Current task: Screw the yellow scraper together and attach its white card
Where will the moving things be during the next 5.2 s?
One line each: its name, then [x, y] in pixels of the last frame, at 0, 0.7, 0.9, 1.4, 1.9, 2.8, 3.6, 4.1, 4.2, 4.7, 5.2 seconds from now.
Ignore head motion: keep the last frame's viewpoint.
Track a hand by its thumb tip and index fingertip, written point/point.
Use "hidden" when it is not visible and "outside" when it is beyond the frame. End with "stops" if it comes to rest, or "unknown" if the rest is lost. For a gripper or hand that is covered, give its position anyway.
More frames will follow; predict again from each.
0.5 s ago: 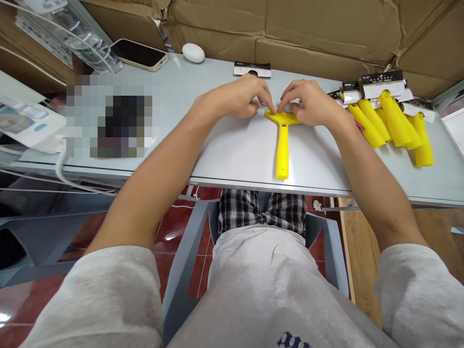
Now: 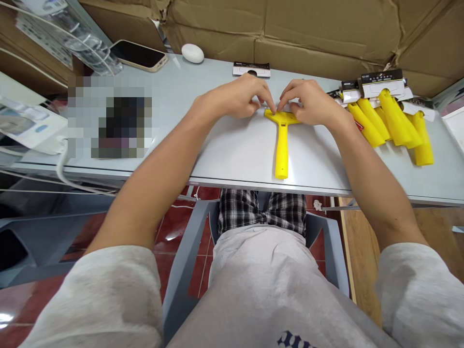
left hand: [266, 108]/[275, 114] [265, 109]/[277, 116] [270, 106]/[275, 116] [269, 115]/[278, 109] [272, 111]/[277, 110] [273, 115]/[275, 116] [266, 116]/[272, 117] [265, 105]/[272, 106] [263, 105]/[272, 105] [259, 98]/[253, 96] [252, 91]/[255, 96]
right hand: [281, 111]/[274, 112] [277, 116]/[274, 113] [280, 115]/[275, 114] [283, 113]/[277, 114] [280, 123]/[274, 111] [285, 132]/[283, 123] [281, 128]/[285, 121] [284, 128]/[285, 117] [283, 129]/[284, 115] [299, 104]/[303, 104] [298, 98]/[295, 105]

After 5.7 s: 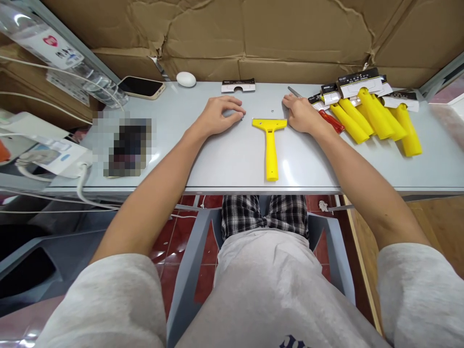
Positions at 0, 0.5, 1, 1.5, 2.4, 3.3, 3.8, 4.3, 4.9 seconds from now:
yellow T-shaped scraper: [270, 147] [270, 147] [270, 147] [270, 147] [270, 147] [260, 140] [259, 139] [256, 136] [251, 130]
small metal screw: [241, 117] [241, 117] [239, 116] [243, 95] hidden hidden hidden hidden [272, 110]
left hand: [242, 117]/[246, 114] [240, 119]/[243, 117] [238, 120]/[241, 118] [249, 96]/[241, 96] [264, 117]/[262, 111] [264, 143]/[265, 124] [262, 139]/[265, 129] unknown
right hand: [284, 110]/[281, 115] [280, 110]/[281, 115] [282, 109]/[285, 116] [269, 95]/[270, 96] [275, 94]/[277, 94] [276, 97]/[290, 97] [274, 98]/[285, 97] [273, 96]/[281, 94] [264, 114]/[270, 109]

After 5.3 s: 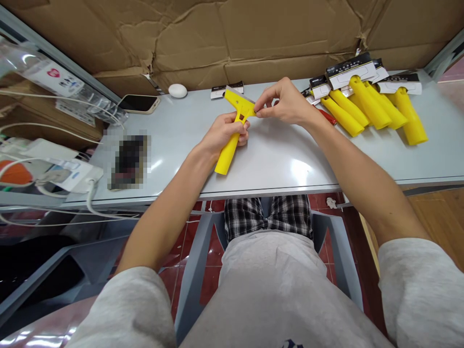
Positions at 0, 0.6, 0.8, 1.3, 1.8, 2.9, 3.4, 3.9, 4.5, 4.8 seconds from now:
red-handled screwdriver: [319, 110] [319, 110] [319, 110] [319, 110] [309, 109] [312, 69] [312, 70] [306, 70] stops
small metal screw: [254, 112] [252, 109] [253, 110] [255, 110] [254, 109] [247, 106] stops
left hand: [247, 134]/[244, 122] [245, 133]/[241, 119] [246, 133]/[241, 118] [246, 134]/[239, 119] [246, 133]/[238, 117] [244, 126]/[232, 117] [246, 128]/[234, 118] [245, 128]/[234, 120] [247, 126]/[233, 120] [250, 124]/[233, 118]
right hand: [249, 116]/[254, 113] [247, 114]/[250, 109] [248, 115]/[249, 108] [270, 100]/[272, 97] [300, 116]/[310, 101] [316, 49]/[355, 36] [322, 57]/[355, 34] [327, 51]/[360, 3] [324, 45]/outside [327, 38]/[352, 2]

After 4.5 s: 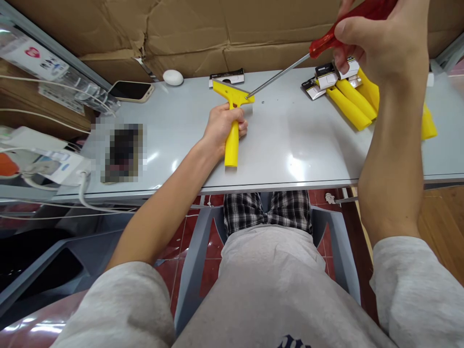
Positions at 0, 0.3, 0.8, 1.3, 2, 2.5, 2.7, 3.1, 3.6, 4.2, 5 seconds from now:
red-handled screwdriver: [316, 50] [315, 49] [315, 47] [314, 46] [312, 44] [312, 43] [311, 42] [311, 44] [310, 46] [310, 44] [308, 42]

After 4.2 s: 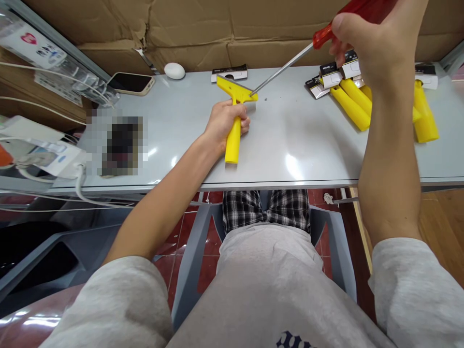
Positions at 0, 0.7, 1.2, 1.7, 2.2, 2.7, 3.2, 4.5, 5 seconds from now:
right hand: [336, 20]/outside [342, 23]/outside [347, 18]/outside [346, 13]/outside [335, 10]/outside [344, 16]/outside unknown

